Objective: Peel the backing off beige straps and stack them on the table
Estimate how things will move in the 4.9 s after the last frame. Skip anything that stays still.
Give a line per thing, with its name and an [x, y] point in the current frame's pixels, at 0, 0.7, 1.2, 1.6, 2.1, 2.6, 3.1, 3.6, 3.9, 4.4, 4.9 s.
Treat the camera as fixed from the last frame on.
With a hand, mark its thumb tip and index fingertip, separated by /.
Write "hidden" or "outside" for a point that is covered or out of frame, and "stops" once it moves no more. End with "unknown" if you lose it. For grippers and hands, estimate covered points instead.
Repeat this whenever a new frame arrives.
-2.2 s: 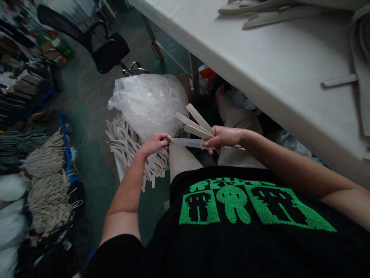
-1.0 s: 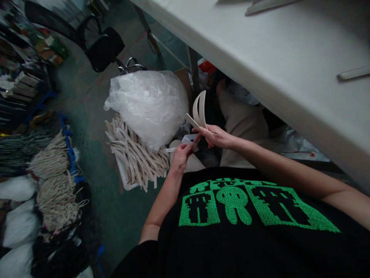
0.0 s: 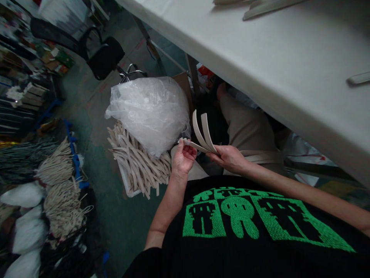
beige strap: [199, 148] [201, 147] [201, 149] [206, 151] [215, 149] [215, 148] [210, 143] [217, 142] [228, 151] [225, 147] [217, 148]
beige strap: [199, 135] [202, 134] [201, 136] [208, 142] [225, 136] [226, 136] [216, 125] [228, 131] [238, 140] [229, 132] [225, 136]
beige strap: [208, 134] [210, 134] [208, 136] [216, 139] [237, 134] [232, 133] [221, 125] [232, 129] [243, 138] [233, 131] [228, 133]
clear plastic sleeve: [184, 141] [185, 142] [186, 141] [186, 139] [183, 132] [195, 136] [197, 137] [200, 134] [216, 142] [217, 144] [206, 142]
left hand: [181, 139]/[185, 142] [181, 139]/[186, 141] [187, 139]/[190, 143] [192, 139]/[193, 142] [201, 135]/[200, 138] [212, 142]/[212, 142] [210, 140]/[207, 142] [212, 137]/[212, 139] [227, 147]/[222, 150] [232, 150]/[227, 149] [216, 147]/[211, 145]
right hand: [208, 154]/[208, 156] [209, 154]/[209, 156] [208, 155]/[212, 159] [216, 160]/[221, 165] [231, 160]/[233, 160] [229, 158]/[233, 158] [220, 148]/[226, 154] [228, 149]/[236, 157] [239, 159]/[251, 170] [233, 152]/[242, 162] [226, 152]/[234, 162]

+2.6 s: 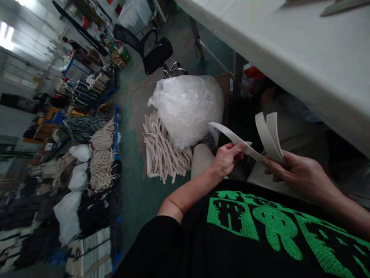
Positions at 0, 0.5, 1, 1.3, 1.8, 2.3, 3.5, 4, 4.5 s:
beige strap: [249, 150] [244, 144] [252, 145] [264, 157] [260, 153] [250, 152] [263, 189] [251, 190] [253, 167]
beige strap: [266, 139] [255, 128] [270, 135] [280, 148] [271, 138] [263, 142] outside [305, 99] [239, 100]
beige strap: [274, 137] [262, 128] [276, 134] [287, 147] [276, 137] [268, 139] outside [310, 100] [251, 105]
clear plastic sleeve: [228, 134] [231, 135] [234, 134] [251, 145] [251, 148] [239, 144] [253, 181] [251, 190] [253, 167]
left hand: [246, 143]/[246, 144] [244, 141]/[240, 143] [248, 139]/[247, 141] [263, 153]/[256, 155] [268, 158]/[261, 155] [249, 150]/[244, 148] [197, 128]/[204, 122] [246, 144]/[249, 150] [256, 143]/[254, 152]
right hand: [264, 160]/[267, 165] [255, 151]/[260, 160] [265, 154]/[272, 165] [276, 166]/[288, 184] [270, 158]/[278, 173] [260, 158]/[268, 171] [346, 200]/[318, 188] [281, 122]/[263, 127] [242, 131]/[244, 137]

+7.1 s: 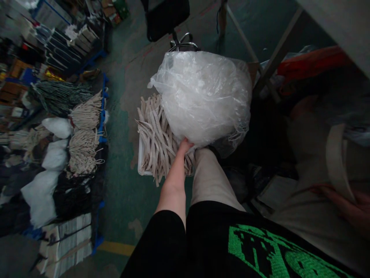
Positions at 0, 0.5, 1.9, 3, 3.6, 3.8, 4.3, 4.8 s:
beige strap: hidden [335, 161] [258, 176] [287, 145] [311, 193] [300, 208] [276, 206] [264, 198]
beige strap: hidden [338, 161] [260, 177] [294, 148] [318, 203] [307, 217] [295, 221] [286, 217]
clear plastic sleeve: hidden [185, 152] [243, 208] [267, 188] [237, 166] [238, 161] [232, 154] [233, 151]
left hand: [195, 145]/[191, 137] [186, 153]/[182, 153] [252, 209]/[243, 176] [276, 212]/[265, 199] [244, 162]/[243, 169] [240, 158]/[244, 166] [229, 150]/[238, 157] [228, 146]/[238, 154]

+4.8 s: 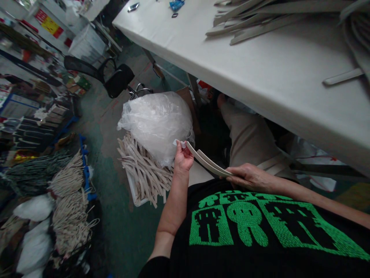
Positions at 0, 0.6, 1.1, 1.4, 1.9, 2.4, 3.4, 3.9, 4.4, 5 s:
beige strap: [203, 161] [203, 160] [208, 156] [213, 148] [212, 160] [208, 162] [211, 155] [205, 151] [208, 150] [214, 156]
beige strap: [214, 164] [215, 162] [219, 154] [223, 149] [221, 163] [219, 164] [224, 152] [213, 143] [215, 142] [222, 147]
clear plastic sleeve: [181, 144] [183, 144] [181, 142] [183, 142] [184, 143] [183, 142] [184, 145] [189, 143] [199, 142] [200, 149]
left hand: [178, 142]/[183, 143] [179, 142]/[183, 144] [181, 142]/[185, 144] [181, 142]/[186, 143] [181, 141]/[186, 144] [182, 141]/[187, 144] [192, 145]/[191, 147] [208, 151]/[205, 150] [214, 155]/[211, 153] [211, 153]/[206, 152]
right hand: [226, 179]/[225, 183] [225, 176]/[225, 181] [227, 169]/[223, 173] [233, 166]/[222, 165] [233, 177]/[226, 180] [228, 176]/[226, 182] [229, 163]/[231, 172] [219, 153]/[218, 161] [222, 159]/[230, 165] [228, 159]/[234, 164]

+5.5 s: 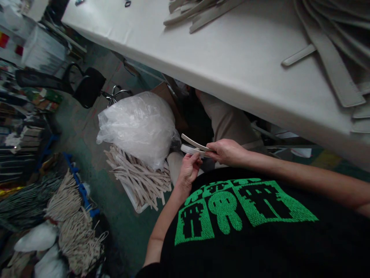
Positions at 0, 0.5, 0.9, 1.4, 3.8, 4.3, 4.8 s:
beige strap: [194, 151] [196, 147] [196, 148] [205, 150] [148, 196] [100, 177] [132, 170]
beige strap: [195, 144] [197, 137] [197, 138] [201, 126] [187, 121] [204, 125] [217, 128]
clear plastic sleeve: [188, 150] [193, 147] [194, 147] [205, 150] [148, 196] [100, 177] [132, 170]
left hand: [198, 152]/[194, 152] [201, 149]/[197, 149] [200, 149]/[197, 149] [201, 151]/[218, 157] [125, 204]/[134, 196] [109, 172]/[105, 170] [143, 174]/[139, 172]
right hand: [207, 153]/[213, 157] [207, 150]/[213, 155] [206, 147]/[211, 152] [199, 148]/[201, 151] [186, 138]/[193, 145] unknown

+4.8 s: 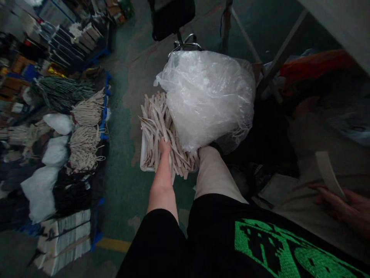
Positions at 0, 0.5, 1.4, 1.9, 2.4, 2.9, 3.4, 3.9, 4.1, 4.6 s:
beige strap: [330, 175] [328, 174] [226, 177] [260, 148] [275, 150] [260, 151] [259, 151] [260, 151] [256, 154] [311, 176]
clear plastic sleeve: hidden hidden [208, 178] [243, 163] [259, 166] [254, 172] [252, 175] [257, 180] [257, 180] [259, 168]
left hand: [169, 142]/[166, 138] [193, 154]/[190, 158] [218, 196]/[215, 194] [247, 223]/[241, 223] [270, 216]/[254, 202] [273, 202]/[263, 197] [263, 191]/[253, 180] [268, 204]/[260, 189] [269, 203]/[261, 201] [271, 170]/[257, 172]
right hand: [314, 188]/[316, 196] [317, 189]/[313, 194] [223, 185]/[222, 186] [243, 165]/[244, 157] [259, 167]/[256, 156] [252, 169]/[247, 159] [254, 171]/[248, 163] [256, 173]/[249, 166] [254, 173]/[249, 169] [326, 185]/[305, 182]

